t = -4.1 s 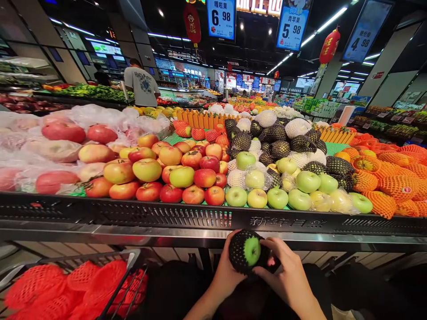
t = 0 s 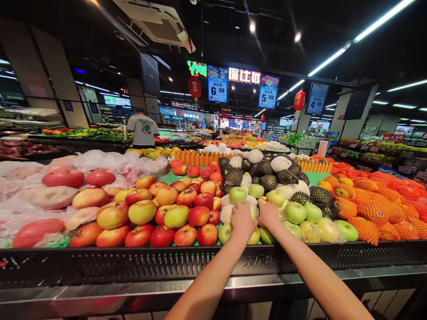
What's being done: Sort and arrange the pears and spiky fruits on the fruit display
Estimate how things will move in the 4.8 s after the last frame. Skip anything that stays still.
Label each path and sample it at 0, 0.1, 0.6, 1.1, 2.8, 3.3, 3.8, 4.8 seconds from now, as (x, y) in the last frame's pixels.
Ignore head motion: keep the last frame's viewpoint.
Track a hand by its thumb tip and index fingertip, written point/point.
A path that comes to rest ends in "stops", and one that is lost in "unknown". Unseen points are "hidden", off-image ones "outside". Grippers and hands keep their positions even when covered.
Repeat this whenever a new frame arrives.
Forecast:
black foam net sleeve: (269, 208) (270, 207) (274, 203) (287, 208) (299, 208) (298, 209) (298, 209) (282, 218)
large green apple: hidden hidden (274, 204) (287, 208) (299, 209) (298, 210) (298, 210) (285, 229)
pale yellow apple: (252, 211) (252, 211) (252, 211) (257, 213) hidden hidden hidden (261, 214)
left hand: (254, 221)/(247, 205) (254, 219)/(245, 203) (253, 220)/(249, 207) (255, 222)/(248, 206) (267, 220)/(259, 213) (269, 218)/(263, 209) (273, 218)/(261, 205) (283, 242)/(288, 228)
right hand: (258, 220)/(260, 205) (258, 218)/(261, 205) (266, 208)/(284, 196) (276, 211)/(301, 204) (287, 211)/(312, 210) (285, 211)/(312, 210) (285, 212)/(312, 211) (296, 220)/(283, 218)

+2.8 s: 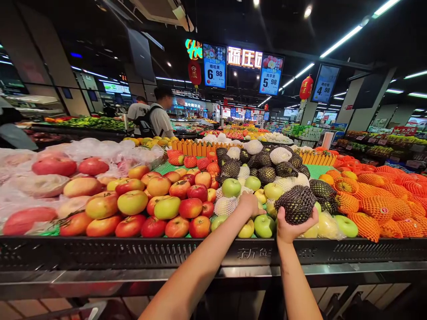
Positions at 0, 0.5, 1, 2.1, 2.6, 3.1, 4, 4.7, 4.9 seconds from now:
black foam net sleeve: (296, 204) (296, 204) (296, 204) (277, 214) (286, 226) (293, 232) (262, 206) (271, 202) (270, 205)
large green apple: (296, 204) (296, 205) (296, 205) (279, 226) (262, 235) (219, 205) (263, 188) (276, 189) (272, 190)
green apple: (232, 188) (232, 188) (232, 188) (232, 188) (232, 188) (232, 188) (235, 187) (252, 166) (253, 171)
left hand: (263, 214)/(256, 206) (265, 211)/(260, 202) (270, 212)/(258, 198) (276, 240)/(282, 226) (270, 248)/(259, 213) (219, 203)/(212, 193) (237, 197)/(233, 178) (257, 174)/(249, 160) (257, 178)/(253, 165)
right hand: (283, 206)/(311, 206) (281, 206)/(311, 206) (281, 206)/(310, 207) (292, 216)/(279, 214) (298, 224)/(289, 217) (283, 224)/(287, 213) (258, 191)/(268, 183) (269, 191)/(283, 184) (265, 193)/(279, 183)

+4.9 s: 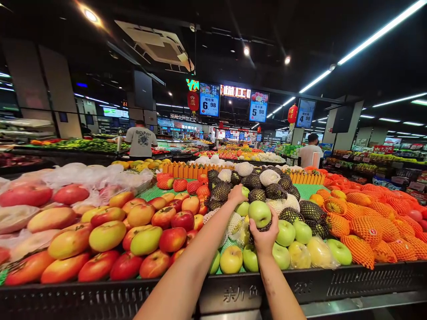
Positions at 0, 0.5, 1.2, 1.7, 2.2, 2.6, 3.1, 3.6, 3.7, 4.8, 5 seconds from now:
black foam net sleeve: (258, 231) (255, 228) (252, 228) (252, 225) (243, 237) (245, 235) (247, 232) (250, 229) (249, 229) (253, 227) (266, 222)
large green apple: (260, 214) (259, 214) (263, 212) (247, 205) (231, 222) (229, 225) stops
pale yellow apple: hidden hidden hidden hidden hidden hidden hidden (234, 204) (239, 205) (236, 210) (217, 208)
white foam net sleeve: hidden hidden hidden hidden hidden hidden hidden (232, 202) (238, 205) (252, 210) (256, 205)
fruit in white foam net: (234, 226) (234, 226) hidden hidden (207, 234) (208, 233) (210, 230) (198, 228) stops
left hand: (248, 200)/(243, 187) (238, 210)/(236, 202) (228, 228)/(234, 207) (219, 225)/(219, 202) (217, 222)/(212, 201) (216, 222)/(212, 201) (215, 224)/(216, 201) (236, 209)/(226, 199) (238, 208)/(237, 203) (241, 221)/(232, 202) (226, 216)/(213, 198)
right hand: (252, 217)/(266, 207) (252, 217)/(266, 206) (260, 215)/(275, 202) (239, 210)/(248, 199) (230, 233)/(232, 215) (229, 232)/(233, 218) (234, 235)/(233, 227) (251, 211)/(252, 203) (254, 211)/(251, 203) (262, 209)/(257, 212) (260, 214)/(266, 207)

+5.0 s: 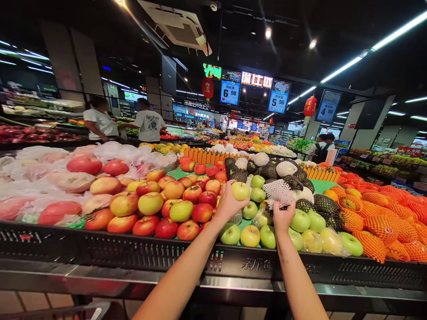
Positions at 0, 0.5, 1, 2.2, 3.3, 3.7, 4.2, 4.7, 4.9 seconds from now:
black foam net sleeve: (284, 209) (279, 204) (275, 204) (276, 220) (274, 216) (275, 222) hidden hidden hidden
pale yellow apple: (240, 191) (233, 193) (248, 211) (245, 212) (243, 218) stops
white foam net sleeve: (278, 192) hidden hidden (252, 207) (257, 229) (255, 228) (267, 200) (272, 201) (272, 201)
fruit in white foam net: (231, 204) (231, 204) (231, 204) (233, 199) (233, 198) (248, 188) (249, 183) (241, 186) (239, 187)
left hand: (247, 200)/(236, 183) (241, 201)/(228, 186) (248, 224)/(248, 202) (239, 222)/(239, 211) (231, 201)/(238, 188) (246, 192)/(253, 185) (250, 193)/(255, 184) (255, 207)/(250, 197) (254, 211)/(253, 197)
right hand: (279, 201)/(283, 196) (248, 215)/(255, 200) (255, 205)/(252, 198) (242, 222)/(251, 207) (244, 229)/(242, 207) (244, 220)/(252, 212) (268, 194)/(267, 193) (269, 197)/(267, 195) (269, 197)/(267, 197)

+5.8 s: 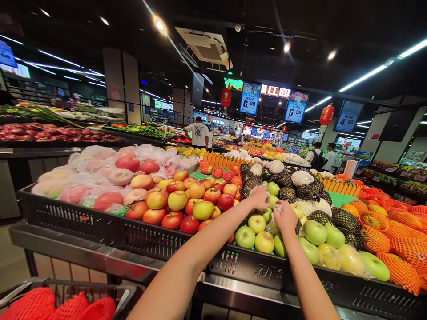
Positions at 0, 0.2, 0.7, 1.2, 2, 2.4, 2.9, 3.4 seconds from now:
black foam net sleeve: hidden (293, 221) (265, 222) (260, 225) (251, 231) (252, 228) (252, 231) hidden
white foam net sleeve: (278, 209) (269, 212) (245, 234) (235, 228) (225, 236) (226, 235) (225, 235) (240, 237)
left hand: (268, 206)/(267, 203) (265, 191)/(267, 192) (255, 180)/(259, 180) (185, 222)/(186, 216) (202, 218)/(201, 202) (206, 217)/(202, 203) (206, 216)/(201, 200) (211, 224)/(217, 210)
right hand: (277, 207)/(276, 204) (270, 212)/(266, 202) (228, 219)/(237, 206) (227, 215)/(234, 200) (219, 223)/(223, 206) (218, 222)/(225, 205) (216, 222)/(228, 208) (234, 222)/(242, 213)

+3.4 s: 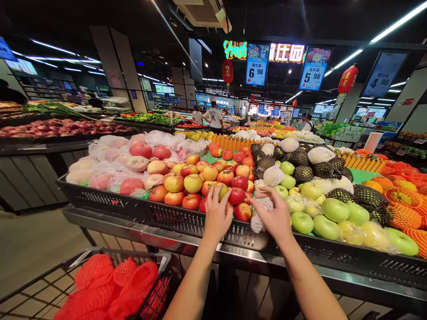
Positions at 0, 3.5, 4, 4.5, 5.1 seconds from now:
bruised yellow-green fruit: hidden (286, 284) (298, 278) (297, 281) (310, 287)
white foam net with paper liner: hidden (295, 287) (302, 280) (304, 282) (288, 280)
left hand: (228, 205)/(233, 191) (298, 309)/(287, 258) (298, 295)/(300, 282) (284, 287)/(289, 286) (288, 303)/(292, 269)

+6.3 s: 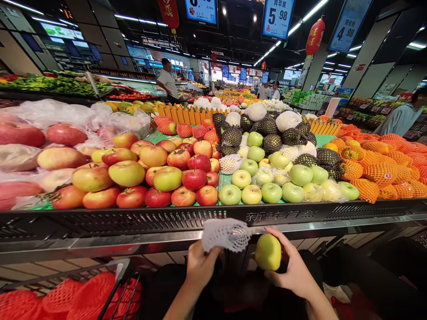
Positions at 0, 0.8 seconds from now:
bruised yellow-green fruit: (268, 252) (267, 265)
left hand: (222, 240)/(223, 246) (260, 281)/(266, 263)
right hand: (267, 276)/(266, 231) (259, 298)/(274, 247)

